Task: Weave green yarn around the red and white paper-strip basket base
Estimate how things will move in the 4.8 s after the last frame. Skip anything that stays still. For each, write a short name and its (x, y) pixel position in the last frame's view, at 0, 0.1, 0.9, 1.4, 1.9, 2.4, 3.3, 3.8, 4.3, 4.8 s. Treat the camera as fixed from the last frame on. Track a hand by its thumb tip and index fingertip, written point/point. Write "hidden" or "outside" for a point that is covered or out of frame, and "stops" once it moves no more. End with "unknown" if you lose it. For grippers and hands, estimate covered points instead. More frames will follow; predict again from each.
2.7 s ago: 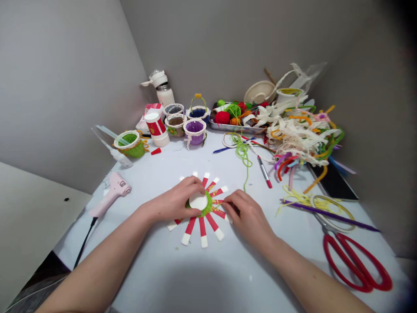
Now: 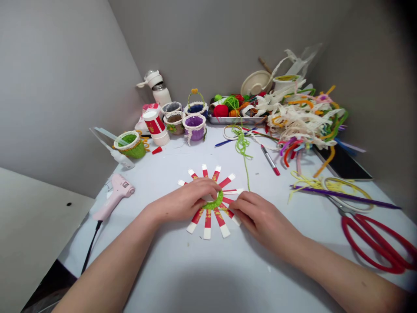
left hand: (206, 200)/(215, 206) (204, 200)/(215, 206) (200, 204)/(210, 211) (200, 206)/(210, 211) (217, 208)/(219, 193) (212, 205)/(220, 194) (202, 201)/(216, 203) (208, 207)/(221, 207) (217, 205)/(220, 194) (202, 199)/(214, 196)
right hand: (236, 208)/(230, 214) (236, 212)/(229, 218) (247, 233)/(247, 246) (237, 198)/(238, 205) (237, 196)/(237, 202) (236, 199)/(234, 204) (244, 227)/(244, 239) (239, 200)/(241, 207) (239, 199)/(240, 207) (236, 210)/(231, 215)

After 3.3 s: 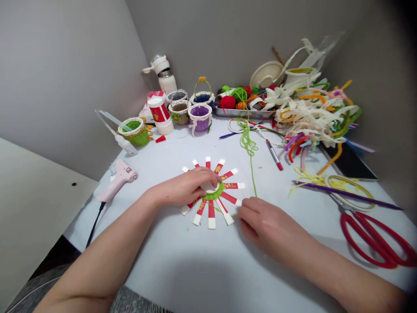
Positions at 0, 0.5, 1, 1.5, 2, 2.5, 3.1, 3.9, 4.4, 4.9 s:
left hand: (204, 190)/(217, 192) (210, 196)/(222, 196) (218, 195)/(222, 184) (204, 188)/(216, 186) (205, 189)/(214, 188) (206, 190)/(218, 193) (217, 196)/(220, 183) (203, 188)/(215, 186) (204, 188)/(215, 186) (211, 194)/(226, 190)
right hand: (244, 217)/(243, 228) (240, 191)/(241, 199) (241, 190)/(240, 198) (237, 200)/(232, 205) (244, 222)/(246, 234) (241, 192)/(244, 201) (241, 189)/(242, 196) (244, 215)/(246, 229) (257, 212)/(256, 223) (244, 184)/(243, 191)

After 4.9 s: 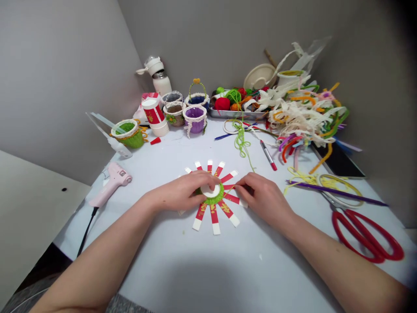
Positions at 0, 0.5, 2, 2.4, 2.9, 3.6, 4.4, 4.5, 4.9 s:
red and white paper-strip basket base: (211, 192) (211, 188) (209, 197) (210, 194) (204, 189) (201, 195) (208, 194) (209, 193) (206, 189)
left hand: (207, 196)/(221, 191) (212, 195)/(215, 184) (201, 199)/(215, 196) (214, 201)/(215, 192) (198, 192)/(210, 187) (195, 198)/(206, 194) (214, 206)/(216, 187) (217, 207)/(216, 185) (203, 197)/(214, 182)
right hand: (239, 185)/(238, 191) (238, 185)/(236, 190) (240, 189)/(239, 194) (240, 187)/(239, 193) (240, 194)/(231, 198) (246, 215)/(245, 227) (237, 189)/(238, 196) (238, 189)/(238, 196) (238, 192)/(231, 197)

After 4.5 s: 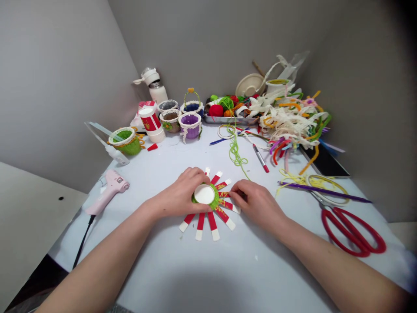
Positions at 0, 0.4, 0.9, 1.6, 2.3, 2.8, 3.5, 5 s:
left hand: (213, 210)/(212, 189) (200, 201)/(210, 186) (194, 202)/(207, 189) (197, 203)/(212, 198) (198, 198)/(211, 188) (194, 197)/(209, 190) (198, 200)/(213, 199) (200, 197)/(212, 193)
right hand: (233, 192)/(234, 198) (233, 195)/(227, 199) (241, 230)/(243, 243) (233, 195)/(233, 202) (234, 196)/(227, 200) (234, 231)/(234, 242) (233, 195)/(232, 202) (242, 222)/(240, 233)

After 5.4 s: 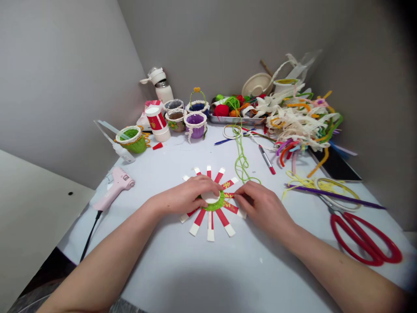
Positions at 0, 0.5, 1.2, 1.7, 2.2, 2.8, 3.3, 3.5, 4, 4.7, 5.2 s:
red and white paper-strip basket base: (212, 198) (211, 197) (204, 195) (206, 197) (212, 201) (208, 193) (204, 194) (204, 194) (212, 200) (210, 194) (207, 193)
left hand: (203, 200)/(219, 200) (216, 205)/(221, 195) (197, 198)/(212, 197) (200, 201)/(213, 203) (218, 208)/(221, 204) (211, 198)/(215, 189) (200, 196)/(210, 196) (200, 196)/(209, 196) (206, 203)/(215, 206) (211, 202)/(217, 188) (204, 198)/(212, 191)
right hand: (238, 196)/(237, 202) (237, 194)/(236, 199) (241, 224)/(241, 237) (244, 202)/(241, 209) (239, 193)/(236, 199) (239, 193)/(232, 196) (239, 226)/(240, 238) (244, 222)/(244, 233) (240, 193)/(239, 199) (240, 195)/(237, 200) (242, 218)/(241, 230)

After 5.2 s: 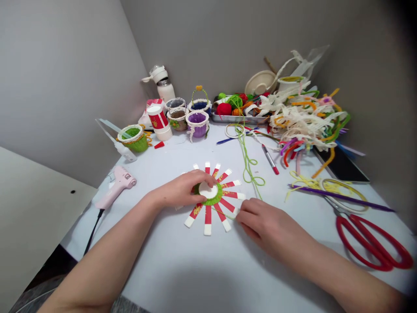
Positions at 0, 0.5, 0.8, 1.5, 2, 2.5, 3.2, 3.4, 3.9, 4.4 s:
left hand: (205, 197)/(214, 191) (202, 199)/(212, 191) (204, 199)/(215, 193) (225, 198)/(225, 182) (218, 202)/(222, 186) (213, 202)/(221, 194) (212, 202)/(222, 202) (214, 200)/(223, 201) (217, 199)/(221, 188) (210, 195)/(218, 188)
right hand: (244, 218)/(243, 231) (251, 220)/(250, 233) (243, 196)/(241, 204) (242, 191)/(239, 197) (246, 196)/(240, 202) (247, 225)/(244, 236) (245, 196)/(242, 202) (242, 195)/(240, 201) (241, 196)/(239, 201) (242, 217)/(242, 228)

